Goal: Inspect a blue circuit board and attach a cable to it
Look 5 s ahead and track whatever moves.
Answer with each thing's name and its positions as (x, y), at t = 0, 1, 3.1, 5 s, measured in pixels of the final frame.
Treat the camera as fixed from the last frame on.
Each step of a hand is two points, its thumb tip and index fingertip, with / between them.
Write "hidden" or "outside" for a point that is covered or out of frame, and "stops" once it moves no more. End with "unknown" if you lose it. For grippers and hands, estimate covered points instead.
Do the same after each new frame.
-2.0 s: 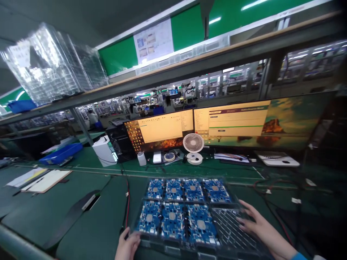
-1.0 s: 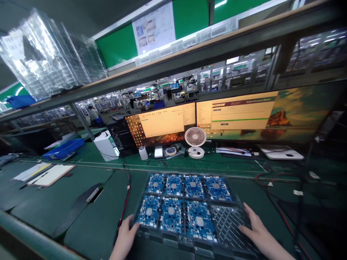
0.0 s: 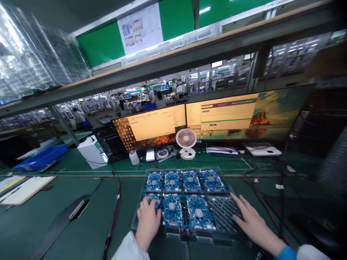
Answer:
blue circuit board: (152, 201) (152, 201) (140, 183) (144, 188)
red and black cable with white connector: (116, 211) (114, 218) (139, 241) (139, 241)
left hand: (157, 209)/(157, 203) (113, 242)/(112, 233) (132, 186)/(128, 187) (136, 194)/(128, 191)
right hand: (233, 215)/(231, 195) (231, 237)/(224, 224) (216, 239)/(206, 224) (215, 239)/(207, 224)

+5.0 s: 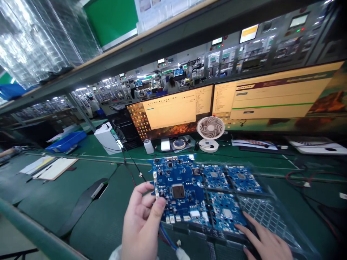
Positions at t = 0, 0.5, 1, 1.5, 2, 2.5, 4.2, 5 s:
blue circuit board: (178, 190) (176, 190) (169, 201) stops
red and black cable with white connector: (164, 240) (164, 240) (164, 240) (164, 240) (164, 240) (155, 239) (183, 149) (176, 159)
black cable with blue wire end: (168, 238) (168, 238) (168, 238) (180, 230) (190, 225) (215, 226) (103, 204) (147, 177)
left hand: (164, 195)/(150, 187) (163, 192)/(149, 186) (159, 203)/(161, 195) (162, 206)/(166, 198) (162, 218)/(167, 212) (147, 204)/(149, 215) (131, 195)/(129, 192) (167, 169)/(170, 170)
right hand: (248, 245)/(236, 225) (249, 246)/(237, 225) (249, 244)/(235, 225) (246, 243)/(234, 224) (199, 231)/(189, 222) (218, 228)/(203, 216) (212, 161)/(203, 158) (204, 171)/(198, 171)

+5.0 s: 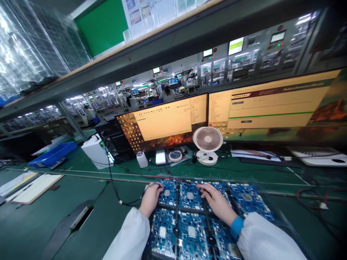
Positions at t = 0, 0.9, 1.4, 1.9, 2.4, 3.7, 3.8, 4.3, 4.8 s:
red and black cable with white connector: (171, 178) (167, 164) (164, 163) (163, 163) (163, 163) (154, 175) (150, 189) (148, 191) (151, 187)
black cable with blue wire end: (137, 201) (143, 196) stops
left hand: (162, 188)/(165, 189) (174, 205)/(172, 197) (174, 206)/(172, 199) (174, 207)/(172, 199) (174, 207)/(172, 199) (174, 207)/(172, 199) (173, 207)/(172, 199) (173, 207)/(172, 199) (141, 193)/(145, 188)
right hand: (203, 190)/(196, 189) (183, 177)/(184, 177) (172, 172)/(175, 174) (171, 172)/(174, 174) (171, 172)/(174, 175) (170, 175)/(169, 172) (174, 177)/(167, 169) (172, 180)/(163, 171) (168, 184)/(171, 182)

